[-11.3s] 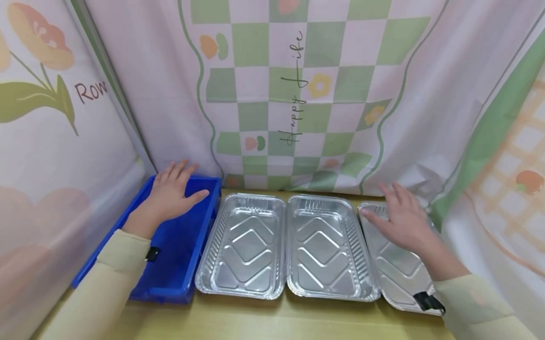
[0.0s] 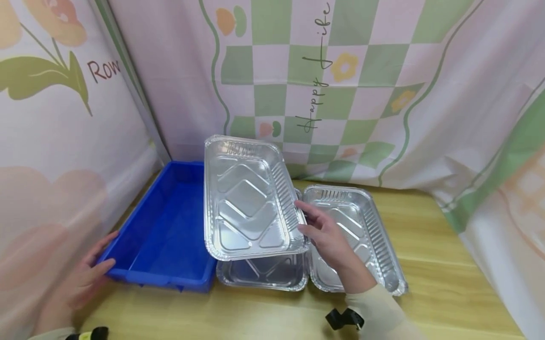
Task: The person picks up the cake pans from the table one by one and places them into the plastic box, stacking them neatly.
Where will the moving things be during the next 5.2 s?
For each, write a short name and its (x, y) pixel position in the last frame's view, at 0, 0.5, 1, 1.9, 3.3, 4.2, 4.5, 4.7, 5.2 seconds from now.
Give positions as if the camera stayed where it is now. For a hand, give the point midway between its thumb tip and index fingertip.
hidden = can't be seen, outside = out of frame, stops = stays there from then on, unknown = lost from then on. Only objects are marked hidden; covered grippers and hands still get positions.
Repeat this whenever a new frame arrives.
aluminum foil cake pan: (251, 198) (222, 203) (202, 208) (183, 209) (179, 223) stops
right hand: (308, 216) (282, 220) (261, 225) (232, 225) (213, 231) (211, 244) (218, 241) (221, 242) (232, 242)

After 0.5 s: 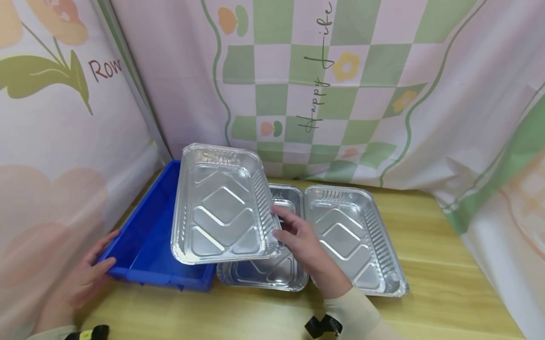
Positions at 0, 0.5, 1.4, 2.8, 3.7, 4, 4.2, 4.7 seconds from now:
aluminum foil cake pan: (223, 203) (203, 208) (183, 209) (179, 222) stops
right hand: (283, 220) (262, 225) (233, 225) (213, 231) (212, 244) (219, 241) (221, 241) (233, 242)

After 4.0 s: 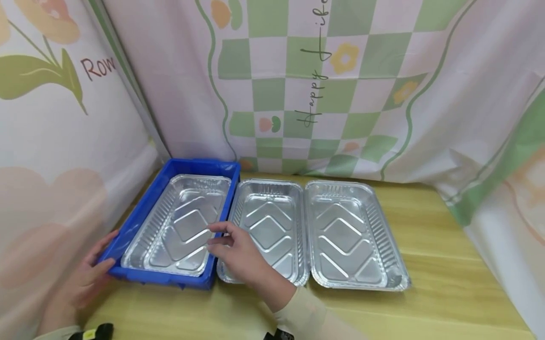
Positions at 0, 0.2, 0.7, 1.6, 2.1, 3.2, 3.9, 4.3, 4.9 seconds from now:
right hand: (218, 239) (221, 240) (232, 240) (259, 231) (309, 225) (389, 225) (414, 239) (414, 247) (410, 252)

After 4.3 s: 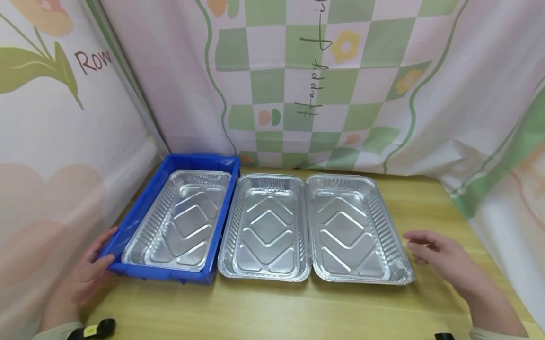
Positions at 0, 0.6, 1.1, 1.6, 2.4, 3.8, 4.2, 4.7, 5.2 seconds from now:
aluminum foil cake pan: (355, 228) (355, 228) (355, 228) (355, 228) (357, 227) (362, 217) (361, 211) (355, 207) (351, 206)
right hand: (418, 240) (413, 245) (411, 249) (409, 249) (413, 248) (422, 244) (422, 239) (417, 235) (412, 233)

